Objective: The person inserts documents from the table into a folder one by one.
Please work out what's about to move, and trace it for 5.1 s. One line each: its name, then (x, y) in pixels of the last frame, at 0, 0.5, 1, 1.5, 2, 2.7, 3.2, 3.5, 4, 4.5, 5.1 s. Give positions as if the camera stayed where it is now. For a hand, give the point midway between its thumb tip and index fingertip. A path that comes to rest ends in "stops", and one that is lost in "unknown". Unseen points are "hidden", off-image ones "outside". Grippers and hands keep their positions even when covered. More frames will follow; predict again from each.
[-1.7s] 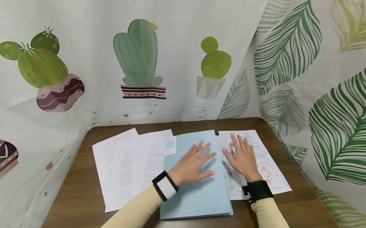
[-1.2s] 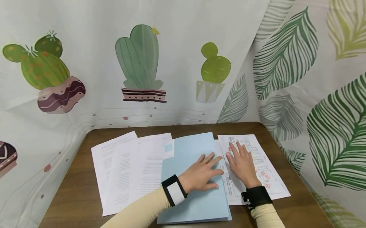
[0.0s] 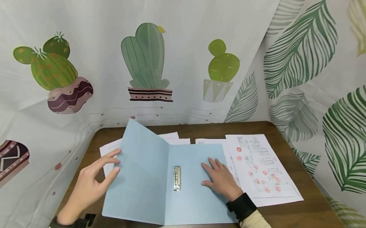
left hand: (119, 165) (121, 185) (161, 182) (168, 184) unknown

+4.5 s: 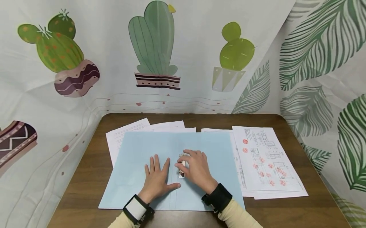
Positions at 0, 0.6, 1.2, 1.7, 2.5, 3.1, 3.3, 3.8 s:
right hand: (174, 164) (176, 147) (177, 147) (186, 142) (255, 144) (277, 157) stops

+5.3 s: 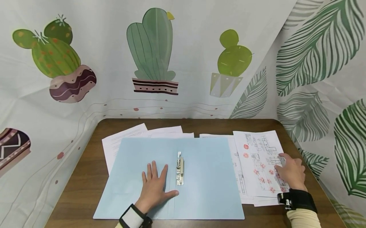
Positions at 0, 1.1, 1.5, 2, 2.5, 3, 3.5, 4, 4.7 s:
drawing sheet with red stamps: (267, 163) (268, 165) (268, 164) (275, 157) (283, 150) (282, 150) (269, 152) (253, 157) (234, 164)
right hand: (276, 161) (285, 163) (288, 162) (299, 153) (312, 147) (309, 146) (296, 148) (277, 152) (254, 156)

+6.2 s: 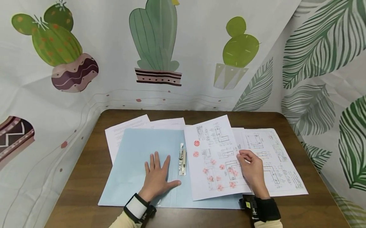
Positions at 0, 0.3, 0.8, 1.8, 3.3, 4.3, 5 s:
drawing sheet with red stamps: (217, 158) (215, 159) (213, 160) (210, 164) (209, 167) stops
right hand: (235, 153) (233, 154) (231, 156) (230, 160) (228, 166) (234, 162) (262, 154)

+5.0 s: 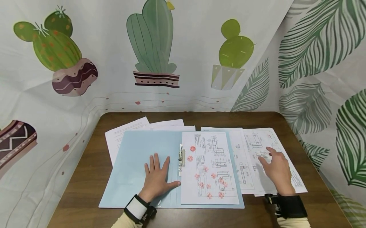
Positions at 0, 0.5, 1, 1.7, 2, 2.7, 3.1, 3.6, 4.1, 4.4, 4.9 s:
right hand: (261, 154) (277, 154) (287, 155) (286, 155) (283, 157) (279, 160) (279, 160) (278, 159) (278, 159) (279, 159) (285, 158)

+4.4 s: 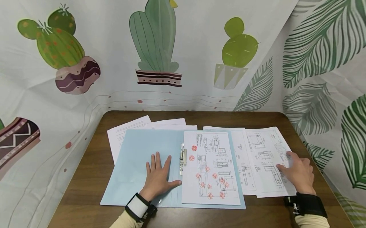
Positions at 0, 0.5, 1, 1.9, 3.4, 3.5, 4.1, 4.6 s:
black-and-white drawing sheet: (273, 161) (273, 162) (273, 162) (273, 162) (303, 150) (304, 148) (305, 146) (297, 147)
right hand: (282, 160) (288, 159) (294, 162) (294, 162) (338, 148) (340, 147) (343, 145) (331, 146)

